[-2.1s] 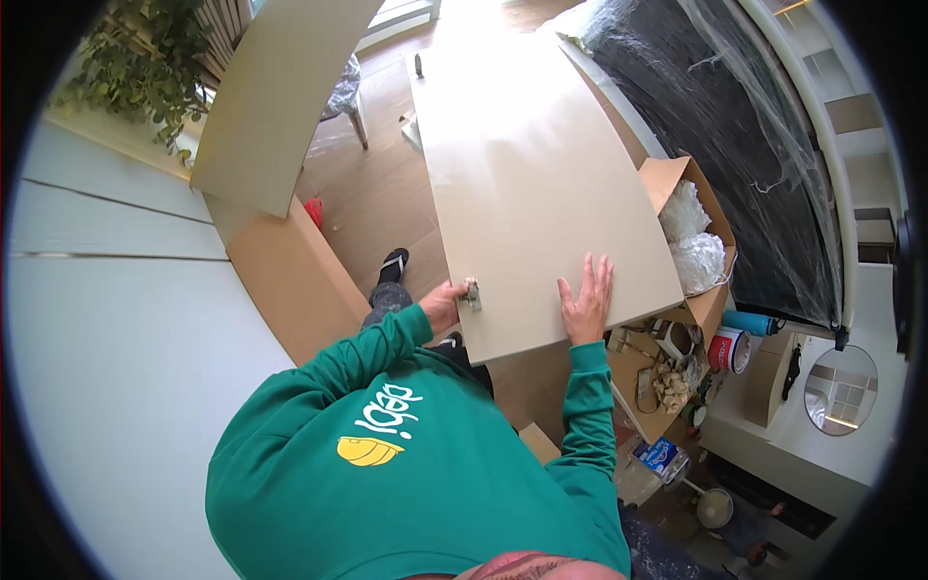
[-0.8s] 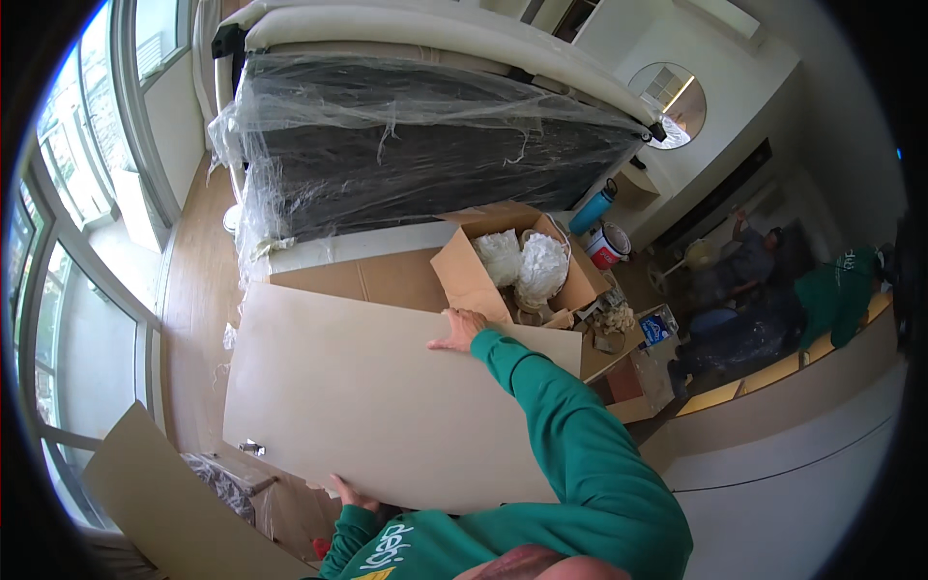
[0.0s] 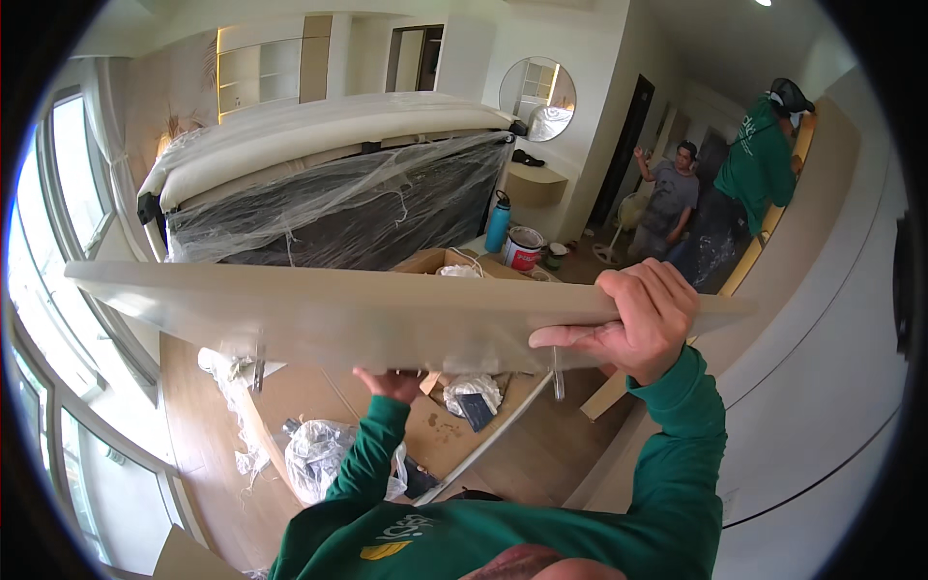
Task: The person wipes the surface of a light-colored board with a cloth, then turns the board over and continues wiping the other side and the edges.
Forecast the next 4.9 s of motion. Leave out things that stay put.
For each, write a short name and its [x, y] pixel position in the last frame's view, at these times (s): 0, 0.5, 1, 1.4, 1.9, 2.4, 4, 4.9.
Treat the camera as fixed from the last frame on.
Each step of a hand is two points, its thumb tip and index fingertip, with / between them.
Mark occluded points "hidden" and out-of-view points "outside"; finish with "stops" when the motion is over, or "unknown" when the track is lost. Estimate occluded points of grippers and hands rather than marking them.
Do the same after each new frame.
large beige board with hinges: [392, 312] [452, 327] [422, 364] [425, 359] [419, 363] [421, 366] [424, 341] [424, 341]
left hand: [350, 364]/[392, 341] [386, 350]/[414, 333] [402, 397]/[420, 382] [414, 412]/[427, 396] [347, 477]/[363, 451] [334, 474]/[339, 474] [491, 343]/[471, 322] [486, 344]/[464, 324]
right hand: [541, 327]/[606, 288] [606, 318]/[608, 316] [550, 344]/[552, 337] [531, 355]/[533, 352] [527, 349]/[526, 337] [564, 380]/[575, 366] [606, 315]/[604, 305] [589, 318]/[582, 301]

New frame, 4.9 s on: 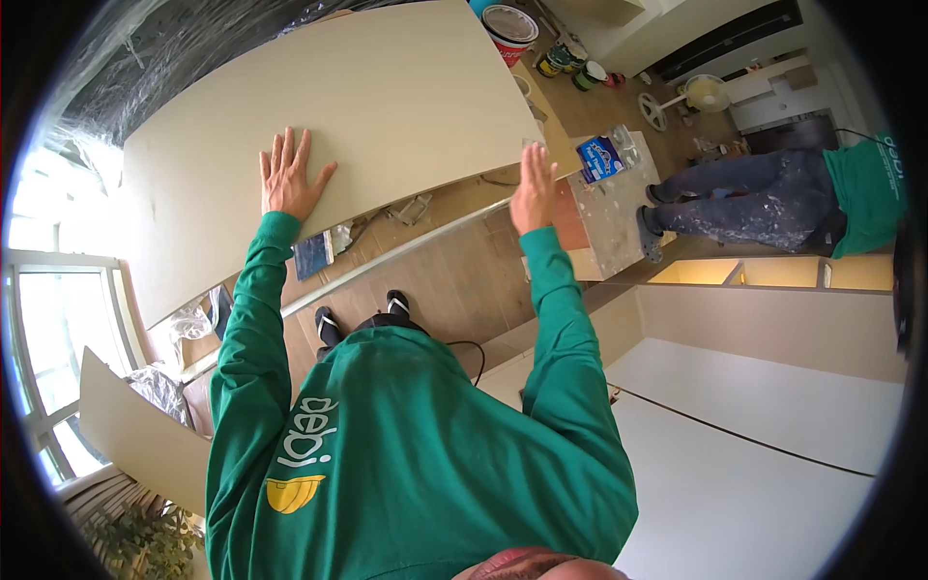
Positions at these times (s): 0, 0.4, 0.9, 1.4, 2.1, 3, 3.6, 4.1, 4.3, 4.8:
small gray sanding cloth: [531, 146] [587, 154] [515, 148] [549, 143] [531, 141] [352, 202] [473, 163] [518, 142] [388, 187] [530, 129]
right hand: [528, 178]/[528, 147] [577, 174]/[581, 146] [523, 180]/[513, 149] [543, 174]/[545, 143] [527, 173]/[531, 136] [366, 234]/[342, 205] [462, 196]/[449, 161] [510, 172]/[505, 139] [403, 213]/[382, 187] [526, 158]/[527, 124]

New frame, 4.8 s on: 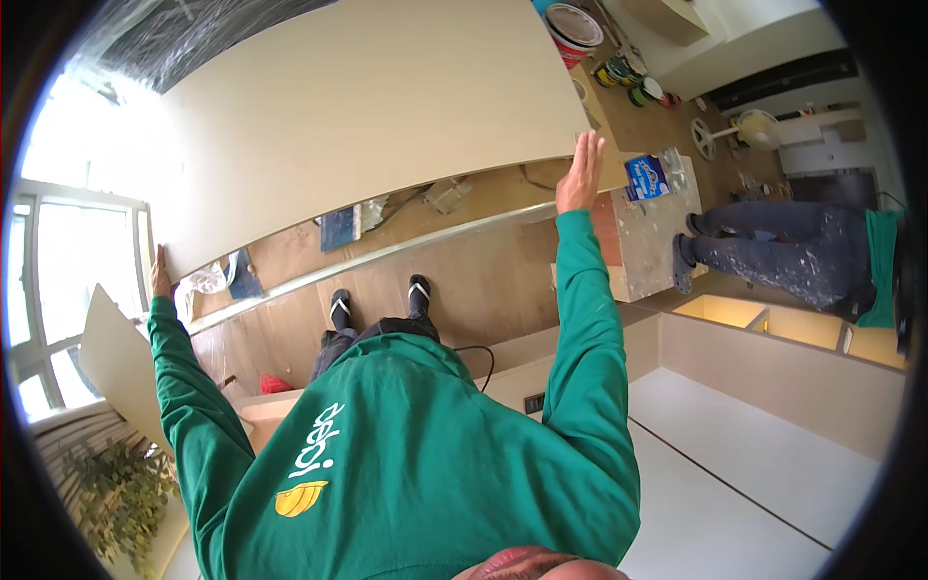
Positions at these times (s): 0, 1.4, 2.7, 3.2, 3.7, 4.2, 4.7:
large beige board with hinges: [362, 104] [355, 117] [363, 105] [350, 108] [345, 110] [333, 119] [333, 119]
small gray sanding cloth: [587, 138] [217, 253] [218, 259] [271, 233] [309, 218] [332, 202] [361, 194]
left hand: [161, 252]/[162, 243] [176, 247]/[206, 236] [168, 240]/[213, 232] [167, 239]/[212, 240] [165, 253]/[206, 256] [153, 276]/[187, 266] [151, 303]/[184, 289]
right hand: [579, 167]/[585, 132] [228, 281]/[211, 257] [225, 285]/[211, 259] [276, 255]/[261, 222] [313, 243]/[300, 209] [343, 226]/[324, 198] [374, 223]/[350, 194]

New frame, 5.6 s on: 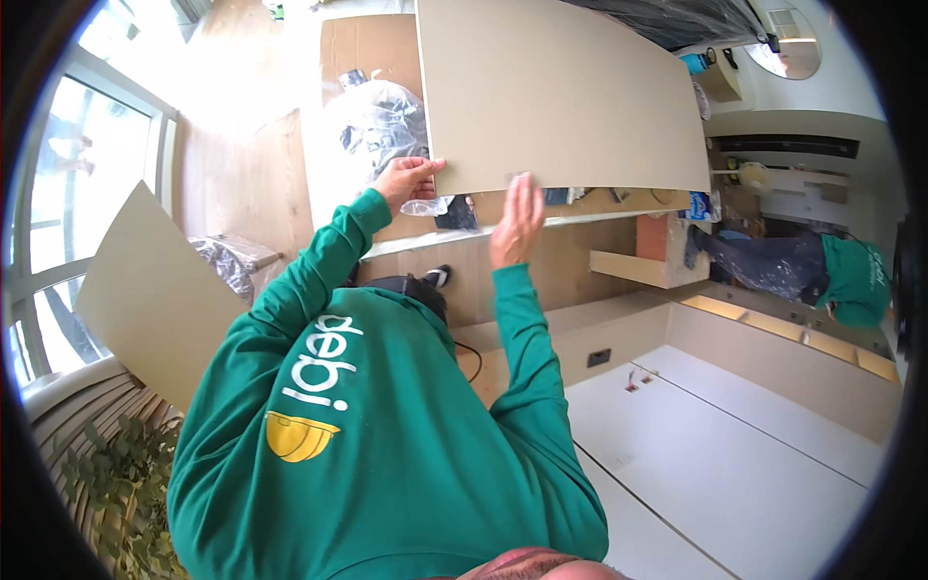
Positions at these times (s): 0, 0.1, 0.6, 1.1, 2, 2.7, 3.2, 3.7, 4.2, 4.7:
small gray sanding cloth: [519, 181] [529, 182] [500, 188] [504, 190] [468, 283] [570, 198] [587, 183] [532, 187] [497, 183] [483, 189]
left hand: [440, 161]/[435, 172] [439, 162]/[435, 174] [448, 164]/[441, 176] [446, 161]/[440, 174] [442, 287]/[444, 274] [417, 183]/[418, 182] [424, 151]/[428, 147] [424, 151]/[428, 146] [435, 151]/[438, 147] [446, 151]/[448, 149]
right hand: [514, 212]/[519, 177] [514, 213]/[516, 177] [480, 221]/[483, 184] [497, 222]/[497, 185] [462, 287]/[469, 266] [557, 244]/[569, 205] [584, 210]/[592, 178] [547, 214]/[549, 180] [479, 225]/[472, 185] [487, 221]/[485, 183]

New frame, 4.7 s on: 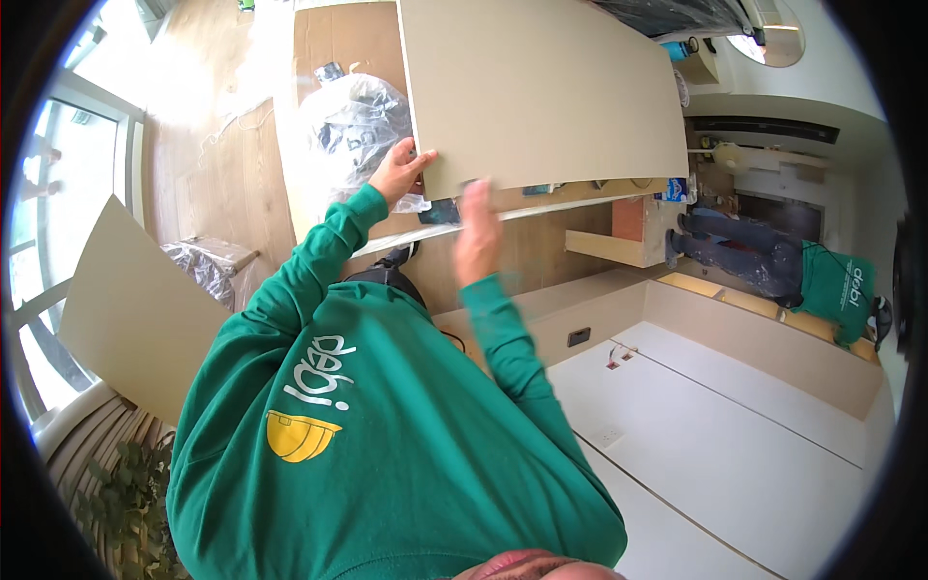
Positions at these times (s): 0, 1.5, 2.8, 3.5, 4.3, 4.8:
small gray sanding cloth: [473, 187] [499, 232] [496, 198] [518, 190] [464, 198] [461, 228]
left hand: [435, 149]/[435, 146] [420, 233]/[413, 234] [426, 167]/[435, 175] stops
right hand: [477, 218]/[475, 182] [498, 240]/[498, 230] [494, 201]/[503, 184] [492, 201]/[501, 181] [450, 210]/[455, 188] [442, 243]/[446, 219]

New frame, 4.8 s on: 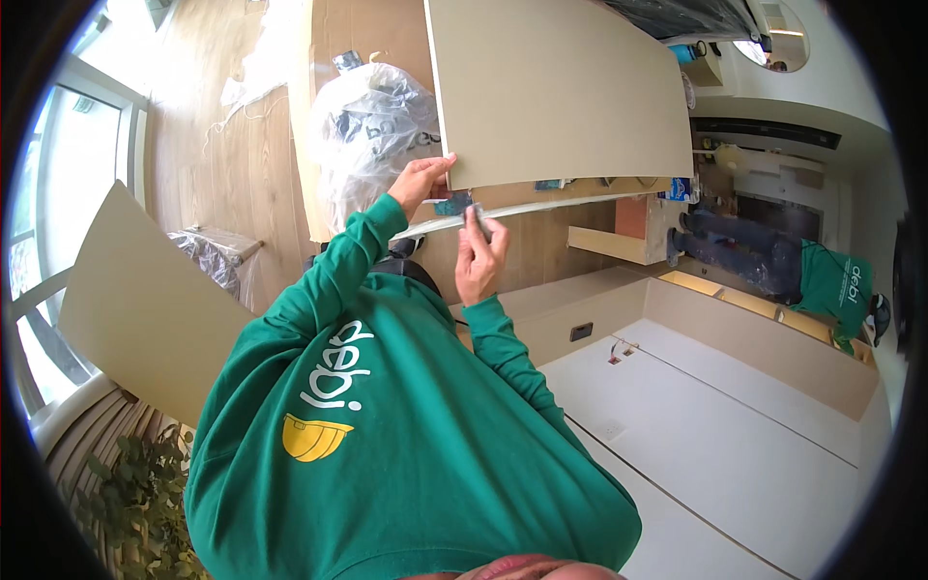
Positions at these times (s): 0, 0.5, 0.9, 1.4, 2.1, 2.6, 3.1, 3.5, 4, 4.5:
large beige board with hinges: [566, 87] [567, 95] [563, 96] [563, 92] [568, 88] [566, 90] [552, 88] [615, 97] [625, 103] [607, 101]
small gray sanding cloth: [480, 219] [520, 184] [581, 181] [554, 175] [596, 172] [599, 176] [680, 178] [661, 216] [658, 261] [686, 186]
left hand: [449, 155]/[460, 168] [447, 157]/[458, 169] [441, 156]/[452, 168] [426, 150]/[439, 162] [392, 157]/[378, 140] [377, 148]/[367, 147] [355, 151]/[335, 150] [565, 180]/[569, 146] [671, 198]/[684, 176] [630, 183]/[650, 159]
right hand: [461, 233]/[466, 209] [487, 196]/[495, 175] [556, 188]/[570, 169] [540, 185]/[555, 168] [587, 179]/[602, 164] [595, 186]/[606, 170] [676, 178]/[680, 172] [661, 216]/[656, 211] [666, 257]/[660, 250] [680, 190]/[690, 181]

